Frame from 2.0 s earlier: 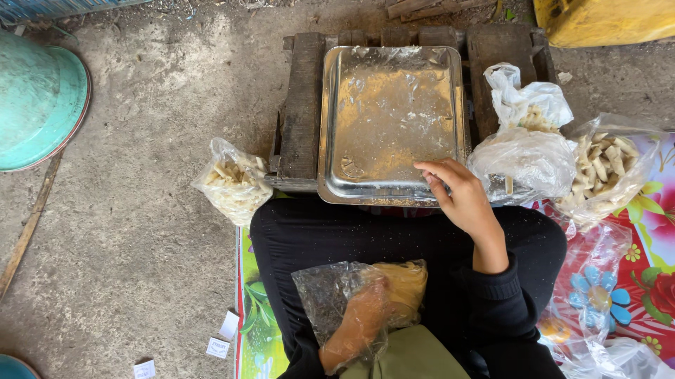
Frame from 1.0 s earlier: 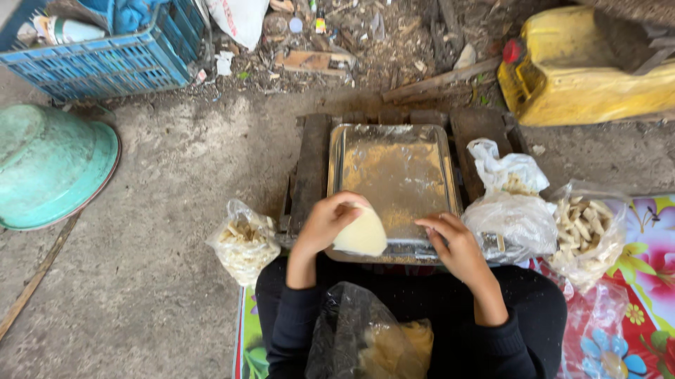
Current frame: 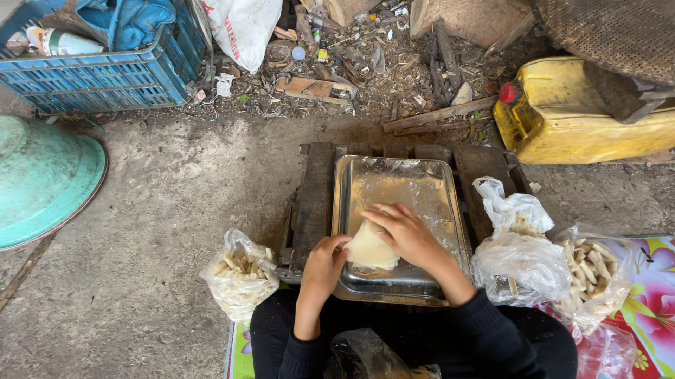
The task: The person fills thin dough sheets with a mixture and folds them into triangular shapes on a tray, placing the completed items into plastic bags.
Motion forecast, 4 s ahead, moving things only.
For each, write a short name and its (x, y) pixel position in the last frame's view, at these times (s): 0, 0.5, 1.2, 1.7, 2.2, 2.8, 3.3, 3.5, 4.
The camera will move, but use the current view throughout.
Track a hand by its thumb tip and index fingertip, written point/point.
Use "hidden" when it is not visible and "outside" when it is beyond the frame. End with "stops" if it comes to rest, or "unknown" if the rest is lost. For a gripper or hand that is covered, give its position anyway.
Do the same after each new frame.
stack of triangular dough sheets: (370, 247) (377, 262) (381, 260) (385, 258) (386, 260) (386, 260) (386, 262) (382, 258) (393, 259)
thin triangular dough sheet: hidden hidden hidden (411, 201) (401, 178) (402, 169) stops
left hand: (349, 252)/(348, 238) (358, 249)/(354, 241) (371, 276)/(360, 257) (371, 273)/(363, 255) (368, 258)/(366, 248) (368, 260)/(361, 243) (365, 255)/(363, 240) (375, 257)/(371, 238) (383, 285)/(383, 276)
right hand: (375, 235)/(365, 214) (393, 261)/(397, 255) (395, 262)/(398, 254) (408, 205)/(405, 202) (416, 180)/(420, 179) (394, 183)/(397, 175) (392, 218)/(391, 218) (376, 284)/(386, 267) (415, 187)/(412, 175)

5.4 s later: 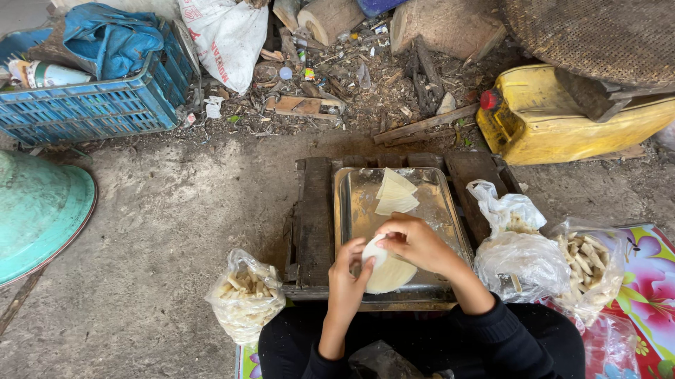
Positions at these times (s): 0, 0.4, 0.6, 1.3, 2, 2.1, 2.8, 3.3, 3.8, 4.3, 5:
thin triangular dough sheet: (376, 251) (392, 199) stops
thin triangular dough sheet: hidden hidden hidden hidden hidden hidden hidden (379, 252) (387, 221) (398, 221) (398, 222)
left hand: (373, 259)/(363, 239) (382, 306)/(379, 290) (375, 296)/(375, 286) (373, 291)/(372, 287) (372, 281)/(369, 282) (372, 281)/(368, 281) (371, 280)/(367, 281) (387, 271)/(375, 247) (381, 226)/(382, 211) (390, 236)/(388, 236) (386, 235)/(384, 234)
right hand: (379, 245)/(377, 239) (404, 207)/(401, 202) (407, 216)/(405, 211) (420, 223)/(412, 218) (404, 221)/(404, 218) (405, 221)/(408, 218) (406, 223)/(415, 225) (381, 261)/(376, 247) (395, 227)/(390, 219) (415, 217)/(419, 209) (417, 217)/(422, 216)

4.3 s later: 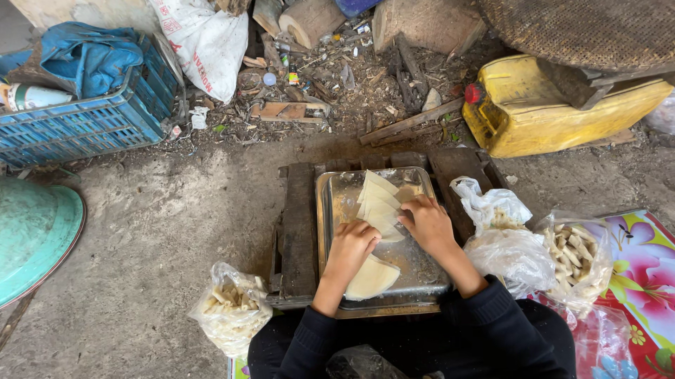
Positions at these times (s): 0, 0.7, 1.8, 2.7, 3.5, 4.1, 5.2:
stack of triangular dough sheets: (371, 278) (371, 278) (368, 271) (374, 278) (362, 267) (358, 265) (378, 274)
left hand: (377, 240)/(374, 241) (373, 239)/(370, 238) (365, 301)/(360, 279) (370, 245)/(369, 241) (349, 296)/(349, 286) (347, 295)/(345, 281) (381, 262)/(384, 256)
right hand: (402, 219)/(406, 210) (404, 219)/(410, 218) (395, 250)/(398, 247) (397, 245)/(400, 244) (370, 299)/(367, 287) (361, 295)/(363, 284) (384, 260)/(374, 242)

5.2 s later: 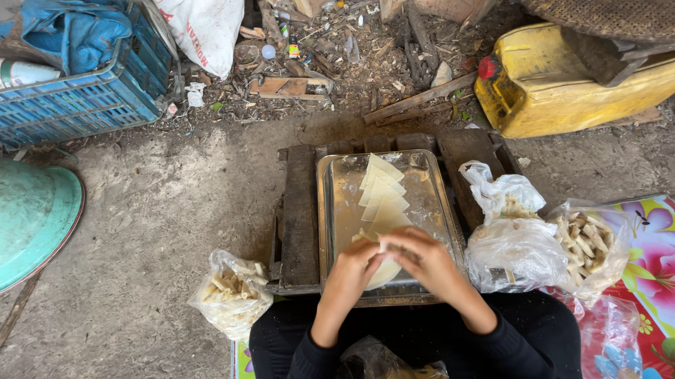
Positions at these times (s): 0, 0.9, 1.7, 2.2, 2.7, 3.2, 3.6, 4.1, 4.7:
stack of triangular dough sheets: (380, 268) (380, 268) (369, 266) (358, 256) (348, 248) (345, 244) (341, 244) (341, 244) (346, 250)
thin triangular dough sheet: (384, 245) (394, 231) (391, 236) (388, 234) (387, 233) (392, 225) stops
thin triangular dough sheet: hidden hidden hidden hidden hidden (361, 262) (390, 252) (399, 250) (397, 252)
left hand: (385, 256)/(388, 250) (386, 254)/(385, 252) (355, 273)/(341, 260) (342, 260)/(335, 260) (328, 252)/(327, 241) (352, 257)/(354, 250) (387, 276)/(383, 257) (384, 272)/(382, 270) (329, 262)/(318, 260)
right hand: (388, 254)/(378, 236) (417, 242)/(410, 239) (412, 245)/(406, 235) (409, 245)/(402, 233) (401, 249)/(397, 240) (368, 287)/(368, 256) (410, 245)/(409, 237) (415, 246)/(419, 242) (422, 242)/(426, 236)

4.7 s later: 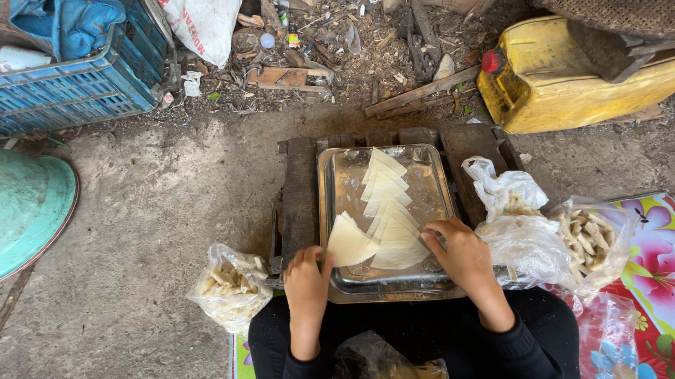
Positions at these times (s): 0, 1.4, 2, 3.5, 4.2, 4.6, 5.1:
thin triangular dough sheet: (400, 245) (403, 231) stops
left hand: (331, 254)/(319, 252) (393, 284)/(389, 270) (387, 264)/(387, 253) (393, 260)/(391, 257) (390, 258)/(385, 251) (397, 284)/(398, 279) (398, 286)/(399, 273)
right hand: (425, 236)/(430, 229) (408, 256)/(406, 239) (419, 249)/(415, 234) (428, 260)/(425, 248) (433, 253)/(434, 238) (577, 215)/(577, 204) (519, 208)/(523, 194)

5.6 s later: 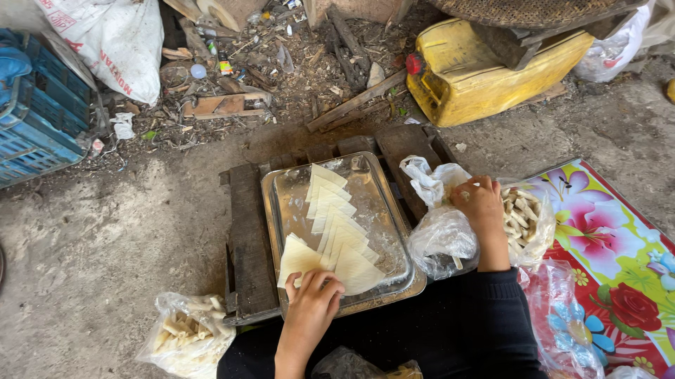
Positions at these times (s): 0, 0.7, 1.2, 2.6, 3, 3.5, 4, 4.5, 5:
left hand: (339, 297)/(340, 294) (343, 284)/(329, 262) (350, 279)/(327, 250) (339, 262)/(326, 234) stops
right hand: (454, 198)/(457, 190) (454, 199)/(459, 191) (464, 195)/(470, 188) (377, 259)/(342, 249) (375, 264)/(342, 250) (385, 235)/(342, 216) (380, 254)/(337, 255) (383, 230)/(333, 238) (369, 205)/(325, 220)

